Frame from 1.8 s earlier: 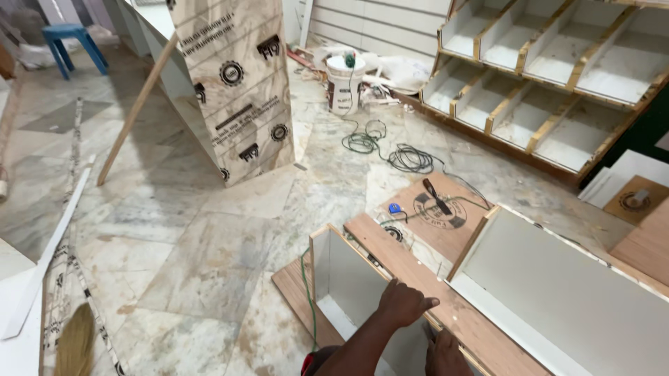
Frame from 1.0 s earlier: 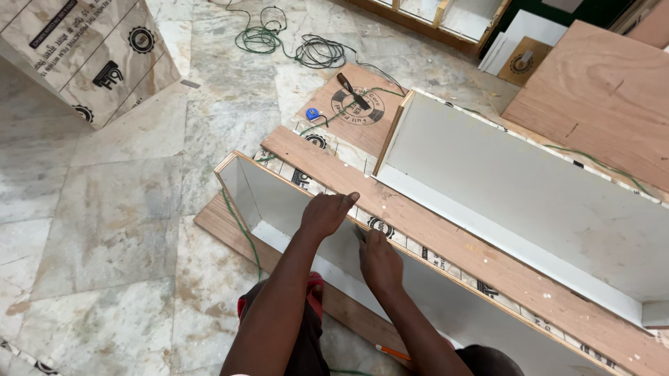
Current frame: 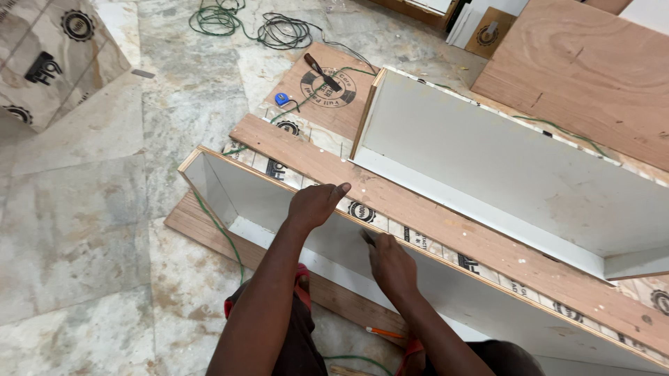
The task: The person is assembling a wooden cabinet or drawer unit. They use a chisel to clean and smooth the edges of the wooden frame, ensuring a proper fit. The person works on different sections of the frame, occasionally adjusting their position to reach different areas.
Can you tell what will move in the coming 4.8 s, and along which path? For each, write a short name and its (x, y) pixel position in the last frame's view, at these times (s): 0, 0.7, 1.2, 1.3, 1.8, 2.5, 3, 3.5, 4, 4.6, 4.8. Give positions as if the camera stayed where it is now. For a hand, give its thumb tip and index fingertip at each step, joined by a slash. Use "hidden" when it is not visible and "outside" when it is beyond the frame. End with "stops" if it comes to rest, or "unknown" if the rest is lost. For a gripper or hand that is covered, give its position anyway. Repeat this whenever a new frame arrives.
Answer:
chisel with blue and red handle: (372, 242) (361, 239) (413, 267) (423, 272) (477, 300) (476, 313) (465, 310) (472, 317) (482, 326) (479, 325) (473, 322)
white laminated wooden drawer frame: (371, 274) (337, 268) (314, 230) (323, 231) (383, 278) (406, 281) (403, 280) (394, 278) stops
left hand: (347, 185)/(333, 203) (356, 217)/(341, 215) (356, 232)/(353, 220) (376, 241)/(370, 228) (397, 251)/(390, 236) (382, 244)/(385, 232) (385, 246)/(384, 233) (377, 245)/(377, 231) (387, 249)/(379, 235) (400, 226)/(381, 230) (400, 225)/(381, 230)
right hand: (370, 248)/(380, 249) (359, 247)/(362, 235) (399, 236)/(406, 229) (408, 238)/(415, 231) (439, 277)/(450, 274) (437, 278)/(453, 283) (430, 275)/(443, 280) (432, 279)/(446, 283) (449, 288)/(462, 293) (445, 288)/(460, 292) (438, 283)/(452, 288)

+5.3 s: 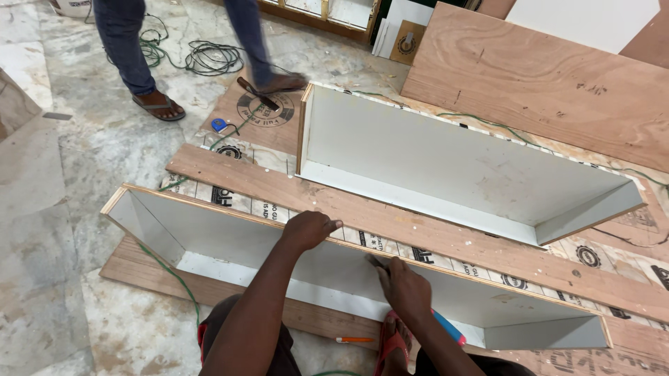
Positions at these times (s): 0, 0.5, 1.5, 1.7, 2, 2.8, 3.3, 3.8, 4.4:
chisel with blue and red handle: (415, 298) (370, 284) (439, 291) (444, 293) (423, 283) (398, 276) (345, 252) (517, 302) (457, 275)
white laminated wooden drawer frame: (343, 274) (333, 276) (338, 278) (340, 276) (333, 281) (320, 279) (324, 281) (328, 270) (336, 269)
left hand: (341, 221)/(320, 236) (332, 219)/(318, 238) (359, 245)/(342, 243) (338, 232)/(325, 234) (308, 217)/(295, 227) (283, 190)/(277, 210) (289, 186)/(284, 206) (362, 241)/(348, 239) (363, 221)/(340, 237)
right hand: (378, 270)/(393, 272) (332, 261)/(347, 261) (397, 272)/(407, 255) (401, 274)/(409, 259) (379, 272)/(384, 256) (355, 266)/(360, 252) (305, 249)/(308, 235) (464, 287)/(468, 273) (411, 267)/(413, 251)

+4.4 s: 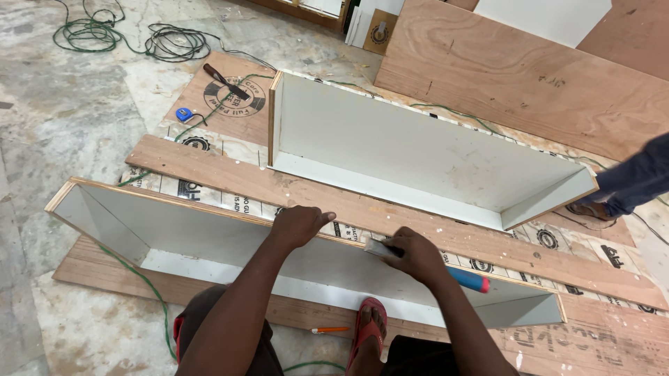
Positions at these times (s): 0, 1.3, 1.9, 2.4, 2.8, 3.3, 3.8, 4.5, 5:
chisel with blue and red handle: (428, 264) (415, 262) (384, 255) (510, 291) (431, 262) (456, 274) (462, 283) (457, 276) (414, 281)
left hand: (334, 214)/(312, 230) (319, 205)/(296, 224) (314, 203)/(295, 224) (347, 254)/(341, 236) (337, 253)/(332, 237) (336, 250)/(342, 236) (337, 246)/(337, 233) (346, 244)/(337, 235) (308, 216)/(292, 226)
right hand: (383, 259)/(385, 242) (372, 257)/(376, 240) (342, 254)/(345, 237) (462, 275)/(467, 261) (389, 260)/(391, 241) (411, 263)/(417, 247) (418, 268)/(425, 252) (412, 265)/(420, 247) (376, 264)/(381, 253)

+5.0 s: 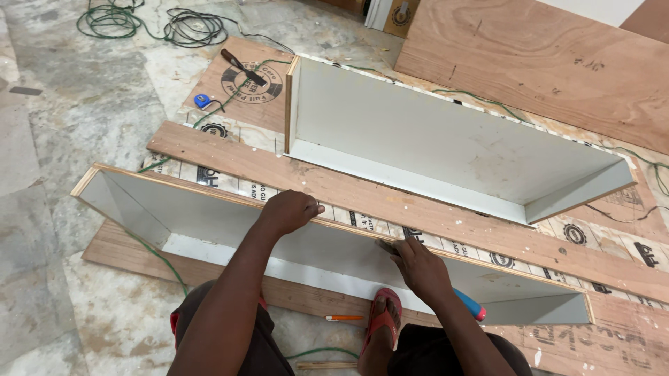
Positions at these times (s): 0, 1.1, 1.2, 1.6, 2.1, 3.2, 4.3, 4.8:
chisel with blue and red handle: (431, 278) (442, 278) (436, 273) (396, 260) (339, 237) (503, 285) (321, 276) (289, 255)
white laminated wooden drawer frame: (329, 256) (323, 259) (318, 259) (319, 265) (298, 264) (325, 253) (320, 251) (320, 251)
left hand: (324, 208)/(308, 217) (299, 205)/(284, 211) (295, 202)/(283, 208) (288, 196)/(275, 205) (241, 171)/(234, 190) (349, 240)/(351, 229) (323, 284)/(326, 250) (285, 266)/(284, 251)
right hand: (392, 259)/(397, 248) (393, 266)/(394, 242) (388, 263)/(390, 240) (351, 253)/(352, 232) (292, 238)/(291, 219) (466, 251)/(480, 236) (361, 245)/(347, 253) (311, 239)/(308, 245)

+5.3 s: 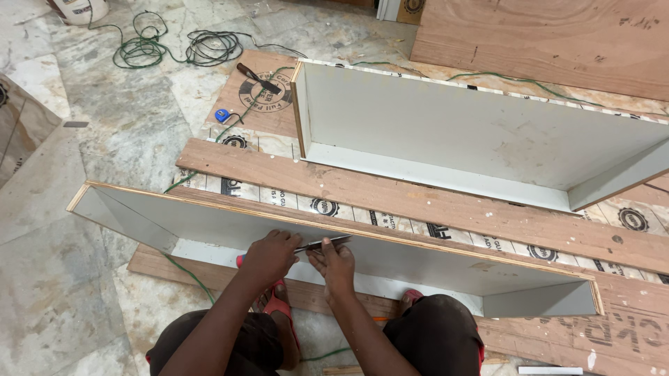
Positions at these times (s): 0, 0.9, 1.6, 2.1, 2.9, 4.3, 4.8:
chisel with blue and red handle: (296, 251) (348, 256) (328, 257) (332, 259) (353, 262) (398, 269) (406, 271)
left hand: (297, 260)/(299, 240) (349, 270)/(352, 250) (330, 267)/(333, 248) (335, 272)/(334, 251) (354, 275)/(359, 252) (395, 277)/(404, 260) (404, 282)/(420, 262)
right hand: (326, 238)/(322, 244) (384, 248)/(374, 252) (364, 245)/(359, 251) (367, 247)/(362, 252) (389, 249)/(383, 252) (435, 260)/(424, 262) (442, 263)/(431, 264)

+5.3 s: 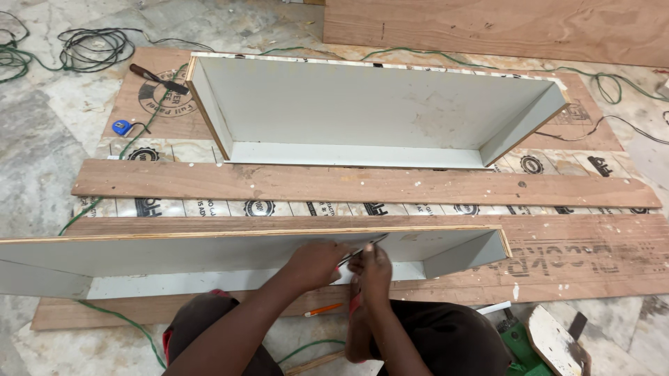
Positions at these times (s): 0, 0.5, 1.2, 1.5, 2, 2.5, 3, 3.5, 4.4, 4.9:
chisel with blue and red handle: (339, 263) (333, 270) (312, 268) (329, 257) (296, 263) (245, 272) (251, 270) (305, 255) (360, 267) (372, 255)
left hand: (335, 275)/(342, 253) (327, 279)/(337, 262) (299, 281)/(305, 260) (317, 266)/(326, 246) (283, 271)/(292, 255) (230, 280)/(241, 264) (240, 278)/(246, 264) (292, 265)/(299, 248) (345, 290)/(342, 270) (335, 267)/(333, 248)
right hand: (370, 246)/(360, 248) (362, 250)/(355, 251) (339, 247)/(333, 248) (360, 239)/(350, 243) (331, 244)/(322, 250) (281, 248)/(274, 255) (287, 247)/(280, 254) (340, 237)/(331, 243) (348, 255)/(352, 253) (349, 253)/(357, 249)

